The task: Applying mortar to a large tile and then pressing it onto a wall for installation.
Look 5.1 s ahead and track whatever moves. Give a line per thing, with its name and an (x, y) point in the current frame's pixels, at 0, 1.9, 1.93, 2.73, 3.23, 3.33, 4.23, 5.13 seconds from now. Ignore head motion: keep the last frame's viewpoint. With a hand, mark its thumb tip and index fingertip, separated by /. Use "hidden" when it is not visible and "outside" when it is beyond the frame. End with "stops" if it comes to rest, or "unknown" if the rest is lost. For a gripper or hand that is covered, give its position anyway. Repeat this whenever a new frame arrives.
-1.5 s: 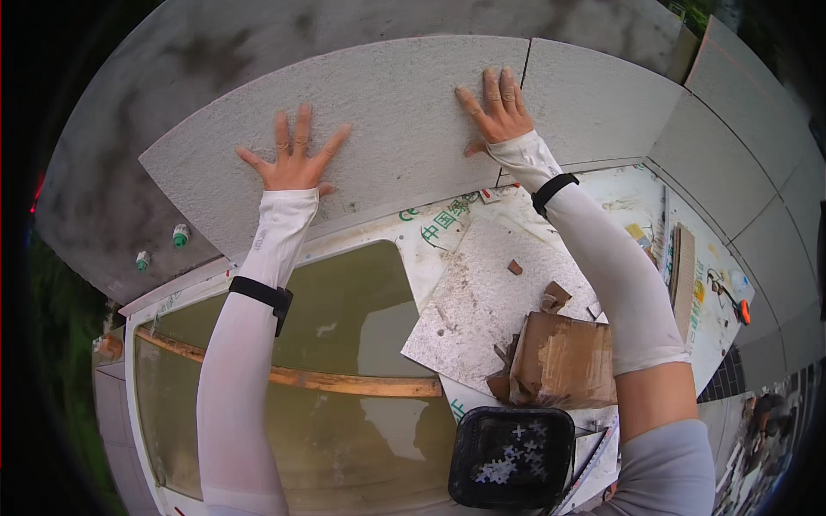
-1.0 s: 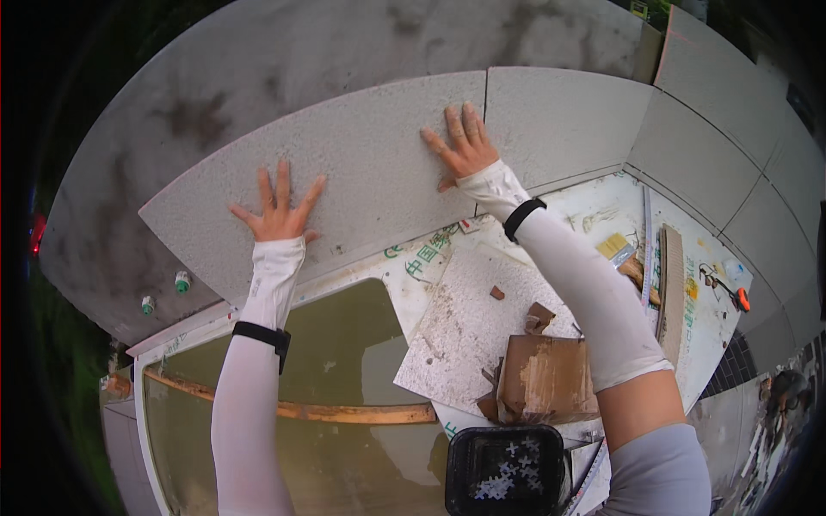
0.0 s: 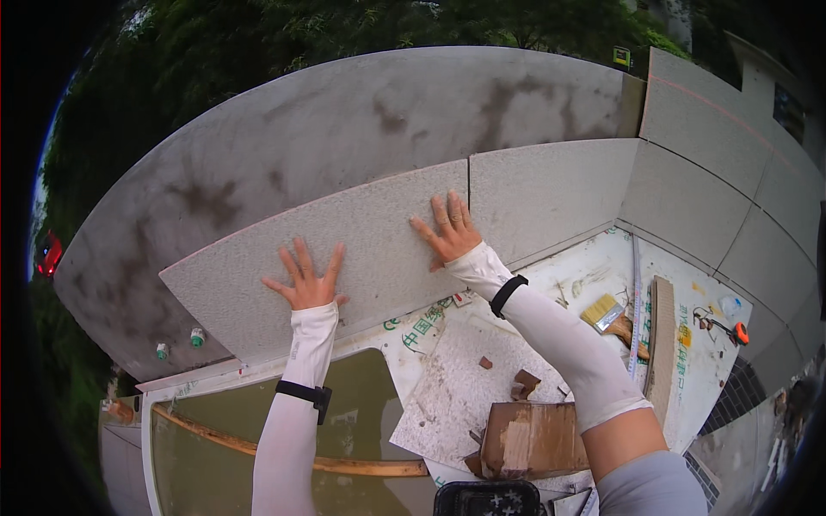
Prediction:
large light grey textured tile: (338, 255) (321, 268) (320, 268) (318, 268) (319, 267) (318, 267) stops
right hand: (438, 273)/(414, 221) (399, 267)/(415, 192) (399, 267)/(415, 192) (399, 265)/(415, 191) (393, 266)/(406, 193) unknown

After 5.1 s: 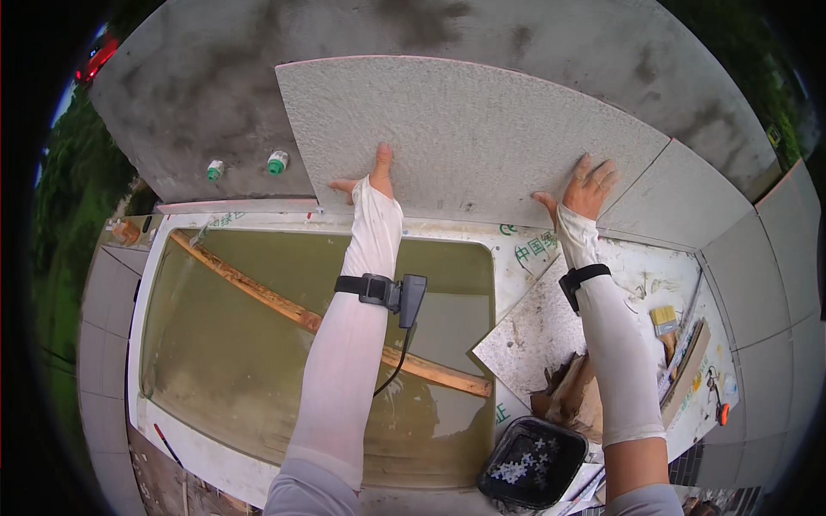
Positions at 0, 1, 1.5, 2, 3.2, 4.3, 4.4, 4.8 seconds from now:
large light grey textured tile: (458, 142) (470, 150) (486, 152) (487, 144) (486, 145) (493, 147) (495, 146) (502, 145)
left hand: (391, 145)/(332, 190) (374, 141)/(337, 189) (357, 141)/(351, 176) (365, 130)/(346, 165) (451, 192)/(483, 144) (509, 187)/(551, 141) stops
right hand: (539, 196)/(590, 155) (532, 193)/(587, 171) (534, 180)/(589, 203) (535, 176)/(590, 199) (548, 184)/(583, 196) (670, 316)/(674, 286) (643, 283)/(645, 256) (575, 204)/(573, 196)

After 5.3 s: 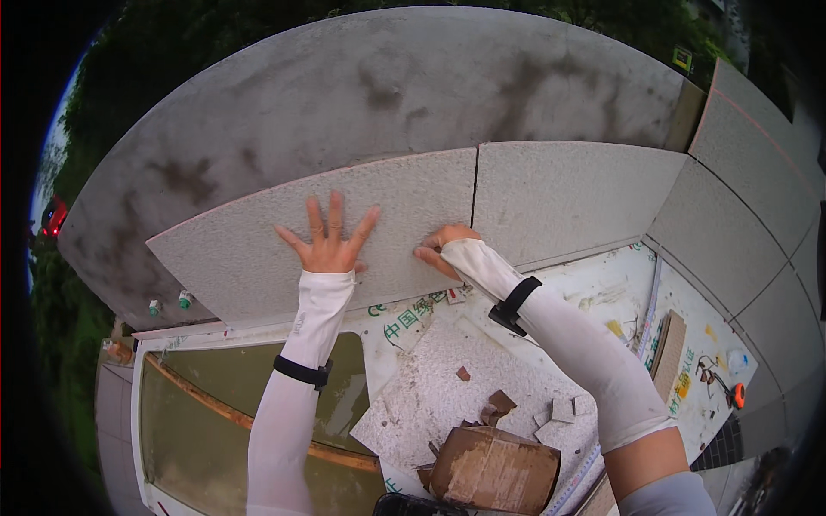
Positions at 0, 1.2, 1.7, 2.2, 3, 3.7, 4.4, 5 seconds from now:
left hand: (360, 273)/(377, 214) (364, 272)/(381, 214) (360, 275)/(377, 218) (368, 277)/(377, 222) (372, 275)/(375, 219) (373, 279)/(332, 239) unknown
right hand: (417, 256)/(432, 260) (390, 253)/(409, 260) (412, 314)/(433, 317) (475, 307)/(479, 303) (448, 265)/(447, 262) (480, 279)/(479, 275) (478, 293)/(477, 292) (432, 276)/(432, 272)

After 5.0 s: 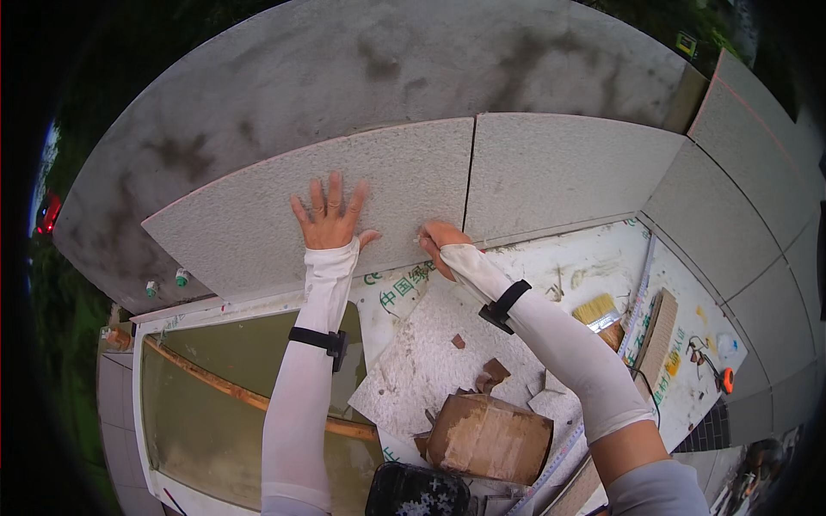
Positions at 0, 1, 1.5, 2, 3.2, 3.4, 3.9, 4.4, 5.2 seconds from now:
large light grey textured tile: (323, 204) (320, 206) (320, 206) (335, 200) (323, 201) (322, 209) (339, 207) (354, 206) (360, 201)
left hand: (371, 240)/(365, 185) (371, 240)/(357, 185) (352, 243)/(348, 203) (363, 229)/(351, 197) (361, 242)/(353, 196) (376, 216)/(370, 172) (436, 139)/(428, 120) (444, 128)/(433, 116) (447, 123)/(434, 114)
right hand: (425, 245)/(425, 241) (448, 273)/(456, 270) (415, 274)/(414, 267) (409, 261)/(407, 256) (440, 294)/(435, 287) (465, 287)/(467, 281) (447, 259)/(439, 266) (445, 257)/(437, 262) (441, 253)/(436, 254)

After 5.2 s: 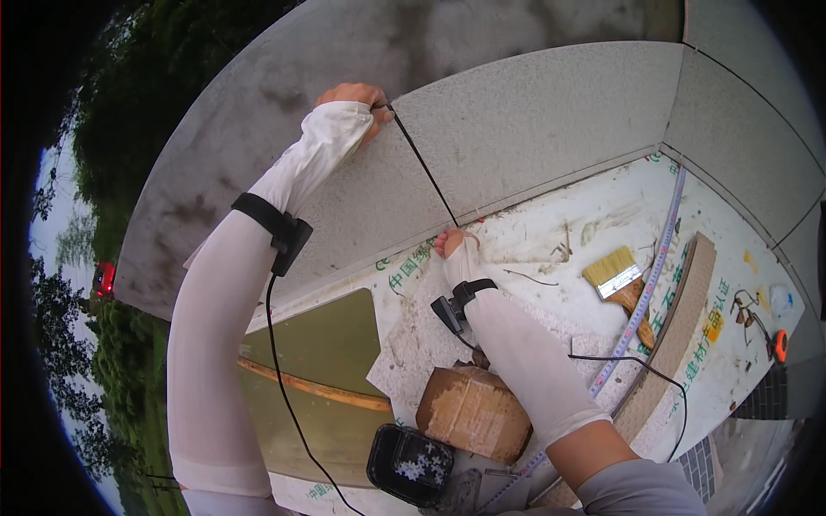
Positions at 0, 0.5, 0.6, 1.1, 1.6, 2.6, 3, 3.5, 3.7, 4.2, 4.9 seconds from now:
right hand: (451, 226)/(446, 228) (456, 222)/(450, 227) (458, 220)/(453, 227) (457, 219)/(453, 231) (456, 223)/(456, 233) (463, 220)/(456, 223) (460, 221)/(455, 224) (460, 218)/(455, 222) (460, 217)/(455, 220) stops

